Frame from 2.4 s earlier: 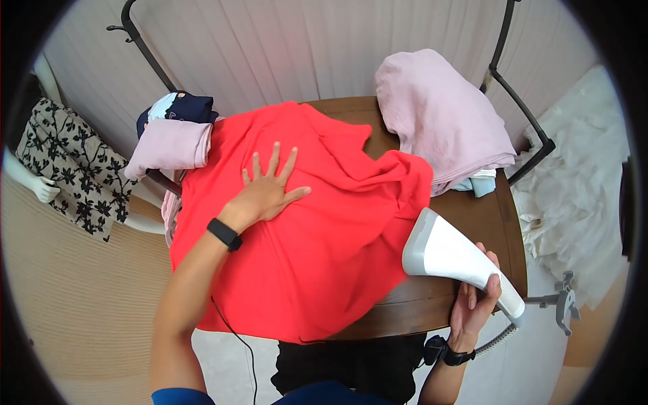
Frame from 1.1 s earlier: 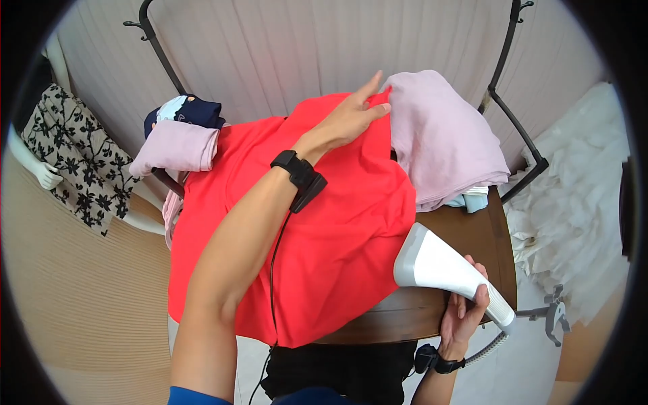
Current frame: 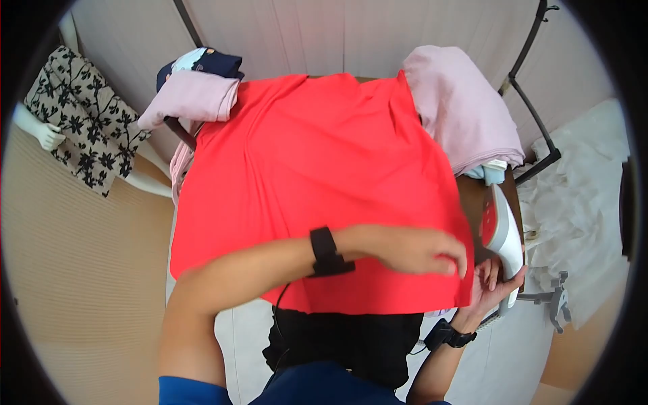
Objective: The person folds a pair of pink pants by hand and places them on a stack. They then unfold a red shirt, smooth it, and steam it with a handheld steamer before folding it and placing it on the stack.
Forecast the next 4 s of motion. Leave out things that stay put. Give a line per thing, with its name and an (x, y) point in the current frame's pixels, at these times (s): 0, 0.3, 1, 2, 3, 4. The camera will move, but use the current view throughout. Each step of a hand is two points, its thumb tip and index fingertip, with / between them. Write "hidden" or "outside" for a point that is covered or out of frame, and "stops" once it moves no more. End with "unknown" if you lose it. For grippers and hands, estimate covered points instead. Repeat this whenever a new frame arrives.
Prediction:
red shirt: (324, 187) (322, 196) (314, 189) (326, 186) (341, 186) (292, 195)
white handheld steamer: (504, 238) (500, 236) (503, 234) (501, 234) (498, 239) (444, 248)
left hand: (448, 276)/(449, 274) (367, 220)/(367, 193) (383, 225)/(383, 166) (235, 253)/(263, 166) (310, 266)/(362, 191) (296, 197)/(293, 184)
right hand: (525, 265)/(518, 242) (521, 262)/(514, 239) (524, 262)/(515, 245) (523, 263)/(517, 241) (523, 262)/(511, 235) (482, 266)/(481, 232)

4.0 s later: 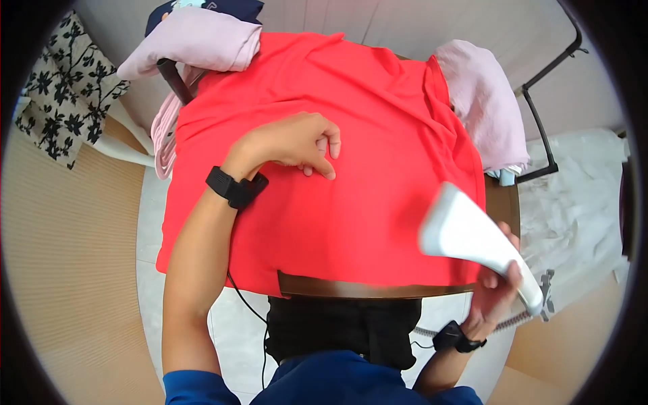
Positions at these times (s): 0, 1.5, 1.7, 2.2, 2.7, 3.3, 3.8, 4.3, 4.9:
red shirt: (324, 172) (378, 179) (378, 175) (375, 158) (378, 160) (386, 163) (392, 169) stops
white handheld steamer: (478, 243) (520, 269) (524, 267) (435, 257) (484, 252) (529, 272) (549, 253) (542, 261) (535, 262)
left hand: (329, 175)/(325, 159) (333, 160)/(327, 155) (335, 160)/(328, 156) (332, 163)/(326, 156) (333, 163)/(328, 157) (331, 172)/(330, 156) (478, 189)/(490, 184) (483, 193)/(486, 187) (462, 193)/(475, 189)
right hand: (516, 263)/(508, 232) (523, 274)/(520, 253) (527, 272)/(520, 252) (401, 275)/(394, 241) (474, 270)/(472, 241) (526, 275)/(526, 256) (556, 259)/(555, 241) (556, 273)/(553, 252) (547, 271)/(546, 250)

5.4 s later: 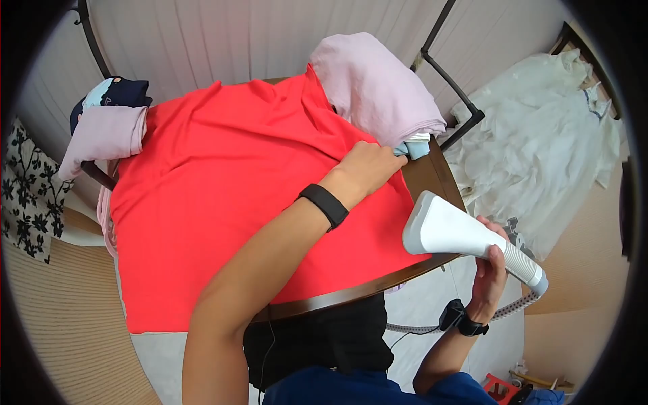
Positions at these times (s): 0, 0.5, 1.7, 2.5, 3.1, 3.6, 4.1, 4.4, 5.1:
red shirt: (263, 197) (266, 196) (243, 203) (241, 202) (240, 204) (239, 201) (243, 202) (236, 202) (257, 183)
white handheld steamer: (472, 238) (467, 244) (424, 247) (424, 246) (425, 246) (425, 247) (425, 246) (423, 246) (280, 202)
left hand: (380, 166)/(398, 159) (382, 187)/(393, 164) (232, 298)/(232, 279) (227, 298)/(219, 298) (249, 287)/(271, 226) (280, 331)/(275, 237) (257, 329)/(233, 248) (199, 302)/(173, 268) (187, 223)/(187, 192)
right hand: (494, 247)/(487, 223) (486, 253)/(478, 229) (439, 254)/(434, 229) (430, 253)/(428, 229) (432, 254)/(429, 231) (431, 254)/(428, 231) (433, 254)/(429, 232) (429, 254)/(425, 231) (233, 234)/(227, 211)

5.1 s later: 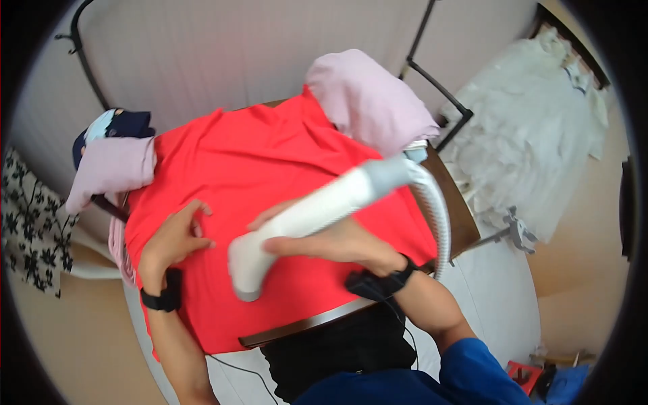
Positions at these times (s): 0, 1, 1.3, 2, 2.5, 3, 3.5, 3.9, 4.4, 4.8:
red shirt: (273, 202) (278, 217) (267, 220) (279, 211) (284, 219) (275, 222) (285, 216) (274, 222) (256, 227) (249, 226)
white handheld steamer: (309, 216) (434, 183) (439, 184) (322, 238) (454, 214) (416, 230) (322, 286) (434, 248) (456, 236) (301, 277)
right hand: (270, 249)/(260, 229) (434, 191)/(424, 173) (439, 188)/(429, 172) (288, 279)/(269, 254) (453, 224)/(444, 206) (424, 238)/(412, 213) (286, 319)/(264, 290) (438, 265)/(425, 241) (465, 243)/(458, 220) (294, 302)/(276, 274)

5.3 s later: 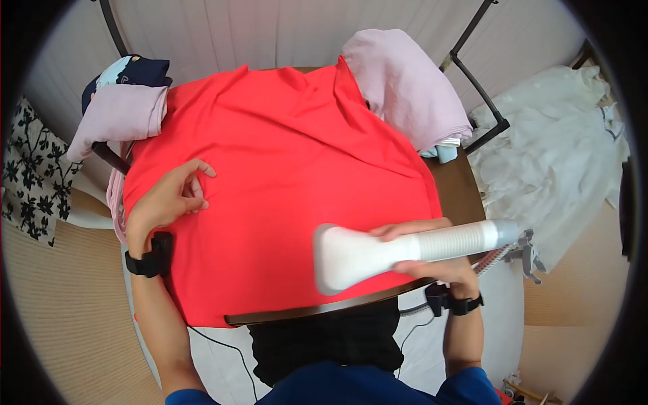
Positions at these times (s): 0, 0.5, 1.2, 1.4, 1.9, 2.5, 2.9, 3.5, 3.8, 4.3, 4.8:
red shirt: (281, 192) (286, 190) (290, 190) (290, 191) (286, 191) (275, 196) (273, 196) (265, 196) (265, 199) (270, 203) (287, 194)
white handheld steamer: (400, 250) (491, 241) (283, 182) (324, 183) (464, 197) (470, 180) (454, 88) (456, 105) (457, 105) (461, 106) (469, 110)
left hand: (201, 206)/(211, 179) (201, 207)/(211, 179) (200, 206)/(210, 179) (201, 207)/(210, 179) (201, 206)/(211, 179) (198, 213)/(208, 187) (191, 245)/(201, 218) (358, 294)/(388, 231) (357, 317)/(409, 256) (367, 333)/(419, 275) (415, 294)/(429, 234)
right hand: (393, 273)/(383, 242) (493, 247)/(487, 225) (238, 218)/(231, 192) (281, 209)/(271, 183) (463, 200)/(458, 179) (481, 186)/(474, 165) (472, 92)/(458, 77) (477, 109)/(464, 95) (481, 111)/(469, 98) (482, 110)/(468, 97) (489, 111)/(475, 97)

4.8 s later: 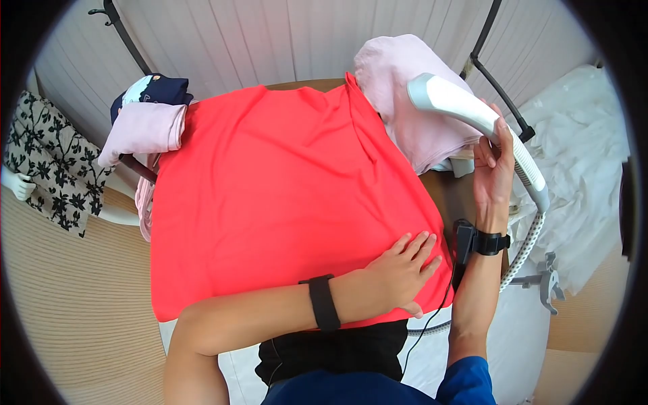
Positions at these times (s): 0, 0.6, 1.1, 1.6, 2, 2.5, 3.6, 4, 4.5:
red shirt: (294, 208) (286, 206) (271, 211) (277, 213) (287, 212) (286, 209) (292, 212) (291, 208) (301, 205)
white handheld steamer: (481, 119) (465, 107) (418, 119) (417, 124) (429, 123) (453, 116) (450, 121) (459, 118) (465, 118)
left hand: (414, 316)/(436, 255) (406, 337)/(453, 282) (237, 250)/(224, 192) (214, 260)/(190, 203) (210, 276)/(178, 217) (211, 290)/(169, 239) (162, 177)/(161, 173) (286, 139)/(282, 133) (366, 106)/(352, 120)
right hand: (501, 120)/(488, 104) (492, 109)/(474, 91) (432, 117)/(419, 105) (434, 120)/(419, 109) (441, 120)/(432, 104) (476, 119)/(462, 102) (469, 118)/(457, 104) (479, 118)/(464, 102) (489, 119)/(473, 103)

